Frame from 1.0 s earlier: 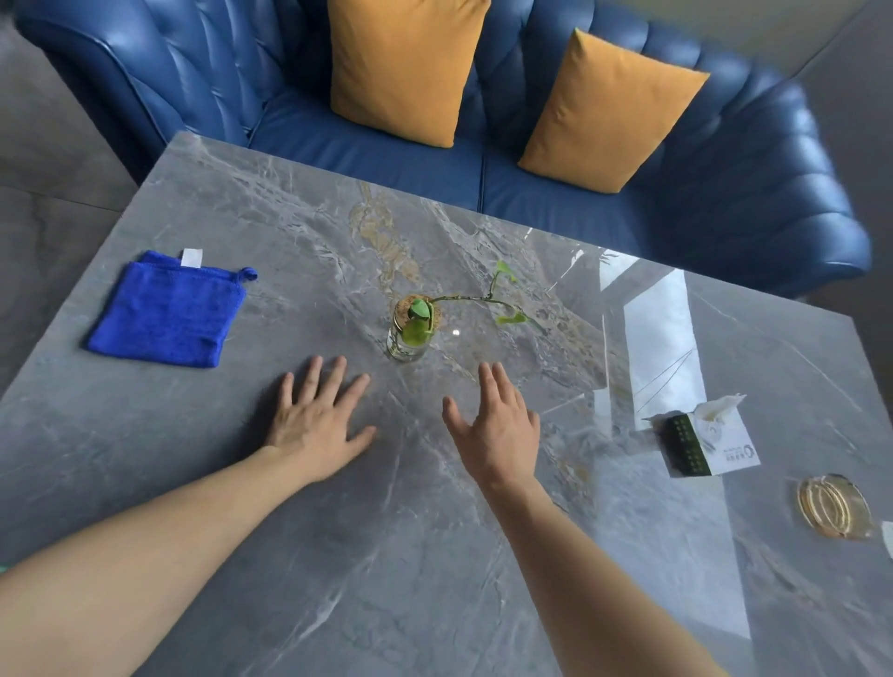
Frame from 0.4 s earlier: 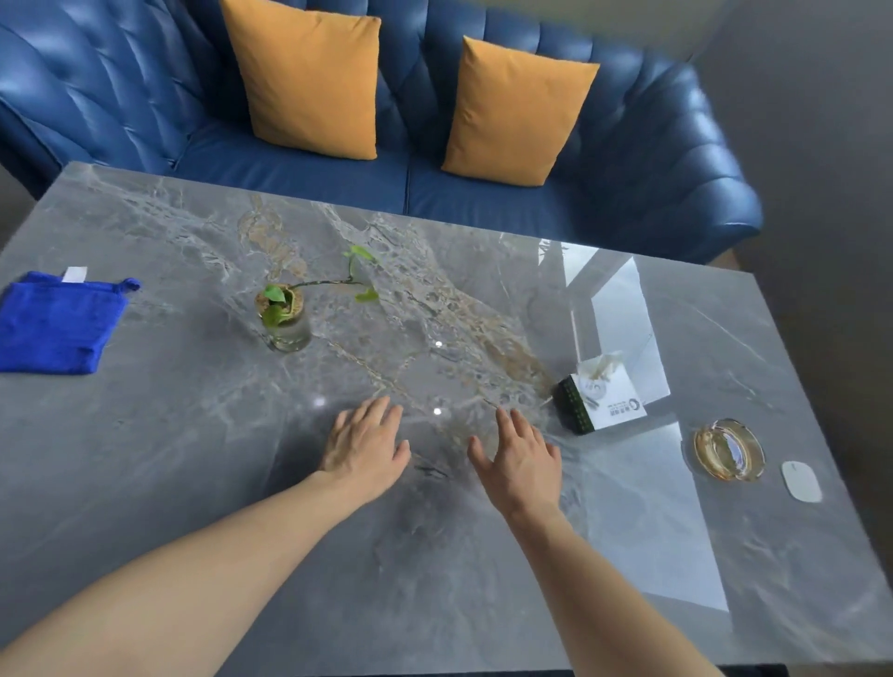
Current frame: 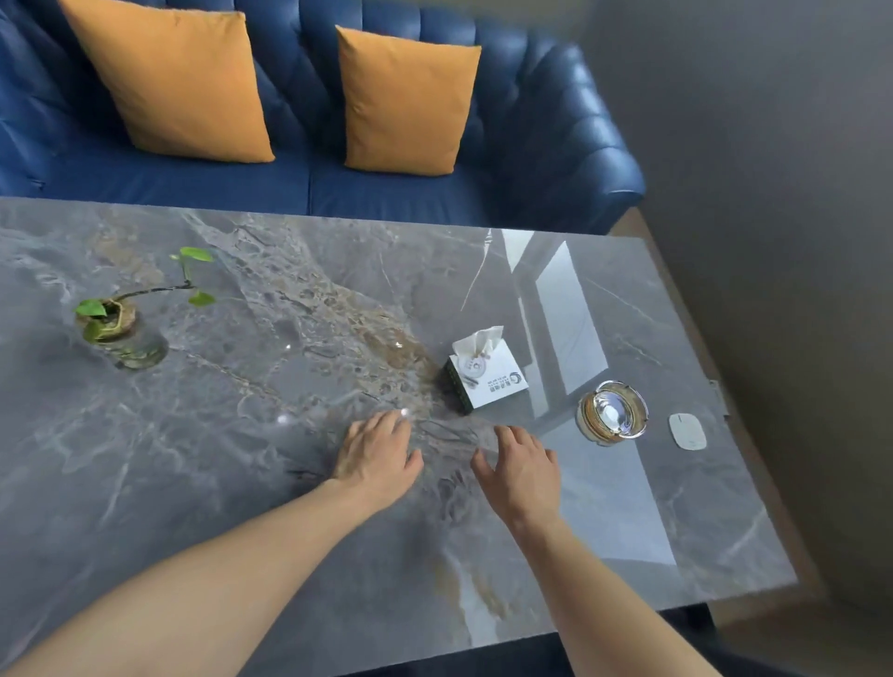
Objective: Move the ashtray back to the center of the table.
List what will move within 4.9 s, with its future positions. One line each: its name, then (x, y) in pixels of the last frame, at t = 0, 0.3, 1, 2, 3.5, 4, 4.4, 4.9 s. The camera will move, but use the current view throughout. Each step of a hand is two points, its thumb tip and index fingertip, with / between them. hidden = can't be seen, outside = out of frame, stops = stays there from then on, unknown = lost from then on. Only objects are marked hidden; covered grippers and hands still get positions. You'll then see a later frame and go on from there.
amber glass ashtray: (613, 412) (613, 412) (615, 410) (606, 418) (264, 389) (214, 378) (201, 359) (206, 344)
left hand: (418, 447)/(408, 424) (501, 454)/(483, 444) (535, 468)/(522, 426) (534, 468)/(519, 427) (129, 449)/(115, 395) (122, 450)/(102, 395) stops
right hand: (480, 452)/(497, 440) (555, 463)/(568, 457) (607, 421)/(631, 397) (591, 421)/(632, 394) (218, 415)/(280, 356) (170, 399)/(232, 343) (157, 377)/(222, 330) (164, 358)/(226, 316)

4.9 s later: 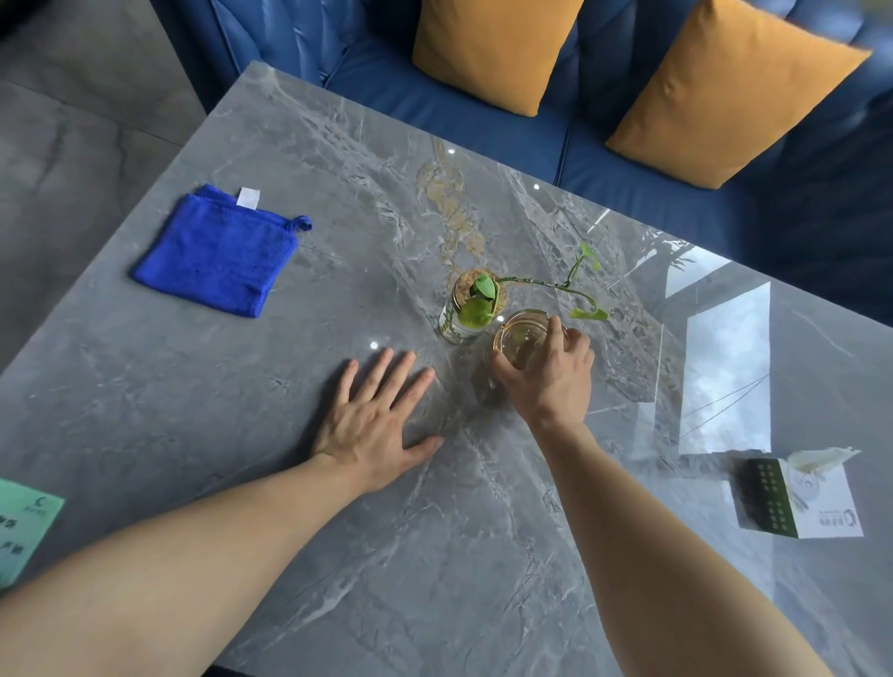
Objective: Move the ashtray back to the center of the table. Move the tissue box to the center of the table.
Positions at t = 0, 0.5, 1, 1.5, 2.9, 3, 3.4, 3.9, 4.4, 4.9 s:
white and green tissue box: (806, 497) (806, 497) (806, 497) (806, 497) (809, 494) (809, 493) (811, 492) (801, 481) (713, 432) (643, 385)
left hand: (439, 433)/(426, 363) (439, 431)/(426, 363) (443, 432)/(428, 363) (533, 466)/(521, 425) (709, 534)/(681, 465) (708, 534)/(681, 465) (709, 533)/(678, 464) (698, 521)/(665, 468) (568, 476)/(539, 422) (513, 450)/(488, 385)
right hand: (494, 349)/(555, 319) (495, 346)/(559, 316) (550, 392)/(599, 361) (672, 470)/(706, 436) (803, 539)/(839, 496) (800, 538)/(839, 494) (796, 532)/(845, 492) (776, 520)/(834, 484) (677, 466)/(741, 435) (603, 408)/(666, 388)

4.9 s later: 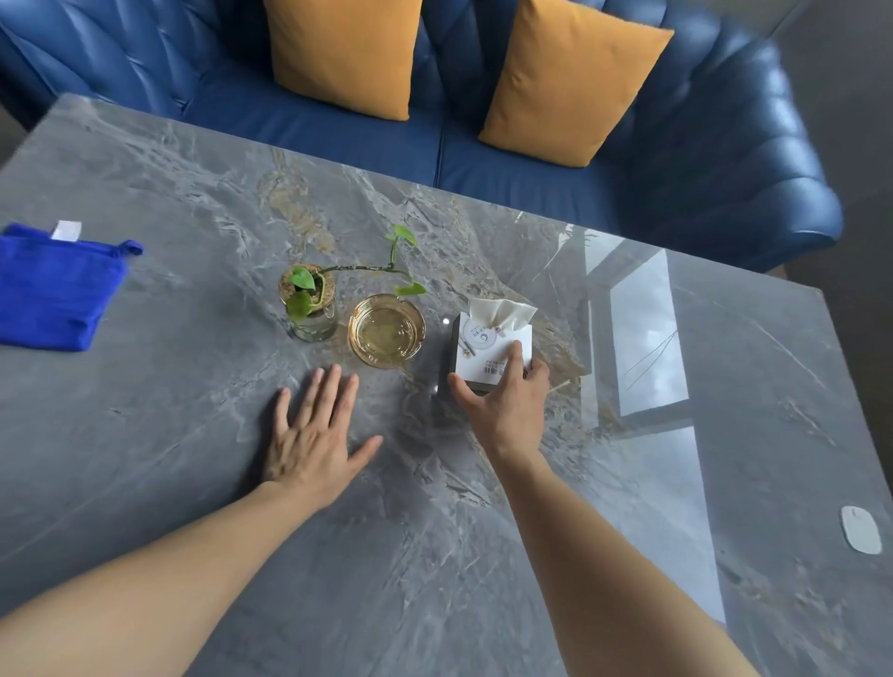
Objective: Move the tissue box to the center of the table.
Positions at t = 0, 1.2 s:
white and green tissue box: (493, 349) (474, 342)
right hand: (451, 376)/(510, 347) (433, 371)/(507, 339)

